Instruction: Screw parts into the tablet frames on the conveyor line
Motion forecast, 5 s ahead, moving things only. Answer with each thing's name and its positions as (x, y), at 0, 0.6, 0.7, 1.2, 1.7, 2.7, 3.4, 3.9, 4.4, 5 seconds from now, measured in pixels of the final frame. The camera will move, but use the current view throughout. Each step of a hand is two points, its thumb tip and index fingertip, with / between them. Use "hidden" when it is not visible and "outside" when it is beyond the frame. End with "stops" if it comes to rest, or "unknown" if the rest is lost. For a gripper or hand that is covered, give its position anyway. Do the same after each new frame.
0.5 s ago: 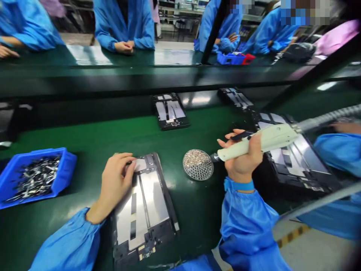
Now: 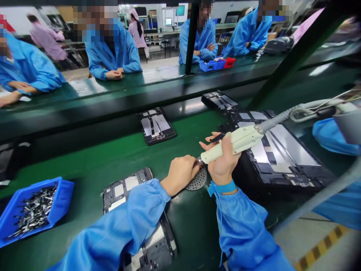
pale green electric screwdriver: (232, 144) (236, 141) (238, 141) (245, 138) (246, 136) (239, 144) (220, 154) (175, 181) (180, 208) (234, 166)
black tablet frame with silver panel: (156, 125) (156, 125) (156, 125) (156, 125) (156, 125) (156, 125) (125, 137) (133, 118) (276, 136) (257, 126)
left hand: (198, 166)/(194, 168) (189, 164)/(195, 164) (190, 163)/(195, 163) (198, 166)/(200, 166) (189, 158)/(190, 159) (184, 161)/(189, 163) (122, 138)/(114, 143) (129, 124)/(125, 129) (250, 131)/(247, 143) (133, 229)/(138, 226)
right hand: (228, 134)/(215, 135) (233, 133)/(219, 135) (234, 133)/(219, 136) (234, 132)/(217, 135) (236, 130)/(219, 135) (231, 134)/(216, 138) (213, 148)/(209, 148) (184, 189)/(170, 189) (188, 253)/(184, 238) (202, 165)/(198, 158)

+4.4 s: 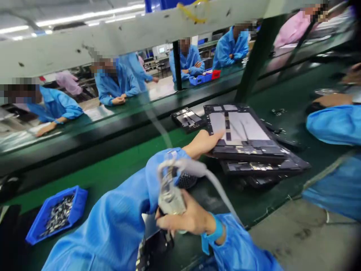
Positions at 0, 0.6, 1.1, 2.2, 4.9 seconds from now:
pale green electric screwdriver: (172, 203) (192, 162) (180, 163) (140, 259) hidden
black tablet frame with silver panel: (153, 237) (153, 237) (153, 237) (158, 205) (128, 223)
black tablet frame with silver panel: (240, 132) (220, 126) stops
left hand: (221, 131)/(220, 141) (134, 223)/(138, 220) (135, 229)/(141, 223) outside/(142, 265) (103, 193)/(106, 192)
right hand: (160, 219)/(164, 217) (181, 162)/(179, 157) (172, 165)/(171, 161) (137, 235)/(138, 247) unknown

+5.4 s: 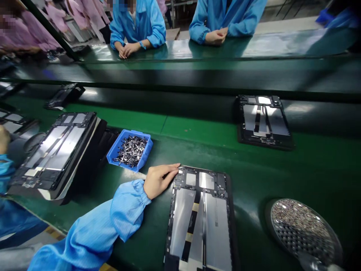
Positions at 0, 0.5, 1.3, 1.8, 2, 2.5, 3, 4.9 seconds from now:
pale green electric screwdriver: hidden outside outside outside hidden (236, 205) (205, 187) hidden
black tablet frame with silver panel: (200, 224) (205, 230) (220, 243) (220, 243) (216, 244) (208, 253) (207, 249) (159, 104)
left hand: (176, 173)/(179, 172) (186, 173)/(180, 169) (199, 183)/(191, 179) (198, 184)/(193, 181) (199, 184)/(195, 181) (194, 184)/(197, 186) (193, 184)/(198, 186) unknown

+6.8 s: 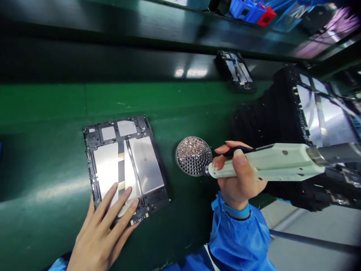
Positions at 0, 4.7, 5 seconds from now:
black tablet frame with silver panel: (125, 169) (128, 183) (133, 186)
left hand: (128, 220)/(138, 201) (87, 131)/(87, 133) (98, 140)/(99, 141)

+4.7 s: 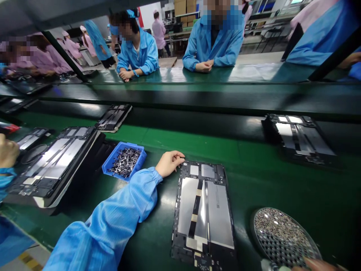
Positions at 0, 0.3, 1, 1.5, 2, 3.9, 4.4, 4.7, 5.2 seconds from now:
pale green electric screwdriver: hidden hidden outside outside outside (340, 197) hidden hidden outside
black tablet frame with silver panel: (204, 215) (200, 221) (196, 248) (204, 256) (216, 256) (201, 208) (180, 122) (170, 123) (170, 123)
black tablet frame with silver panel: (297, 138) (297, 138) (297, 138) (297, 138) (297, 138) (297, 138) (297, 138) (267, 154) (216, 182)
left hand: (187, 160)/(185, 162) (193, 170)/(190, 170) (194, 175)/(191, 174) (193, 175)/(191, 175) (194, 176)/(192, 176) (189, 220)/(180, 204) (213, 121)/(206, 121) unknown

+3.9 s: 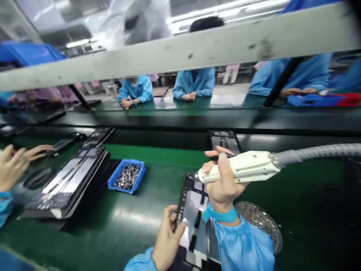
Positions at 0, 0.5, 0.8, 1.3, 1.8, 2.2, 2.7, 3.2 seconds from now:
pale green electric screwdriver: (240, 168) outside (340, 260) (348, 251) (298, 224) (301, 230) (290, 269) outside
black tablet frame with silver panel: (197, 222) (173, 140) (164, 141) stops
black tablet frame with silver panel: (225, 142) (225, 142) (218, 156) (204, 185) (200, 203) (202, 207) (202, 213) (202, 215)
left hand: (184, 218)/(177, 208) (197, 138)/(193, 139) unknown
right hand: (224, 156)/(221, 153) (304, 239)/(288, 222) (295, 228)/(294, 220) (305, 223)/(298, 215) (272, 210)/(268, 201) (273, 216)/(270, 207) (287, 249)/(276, 226) (214, 260)/(209, 237)

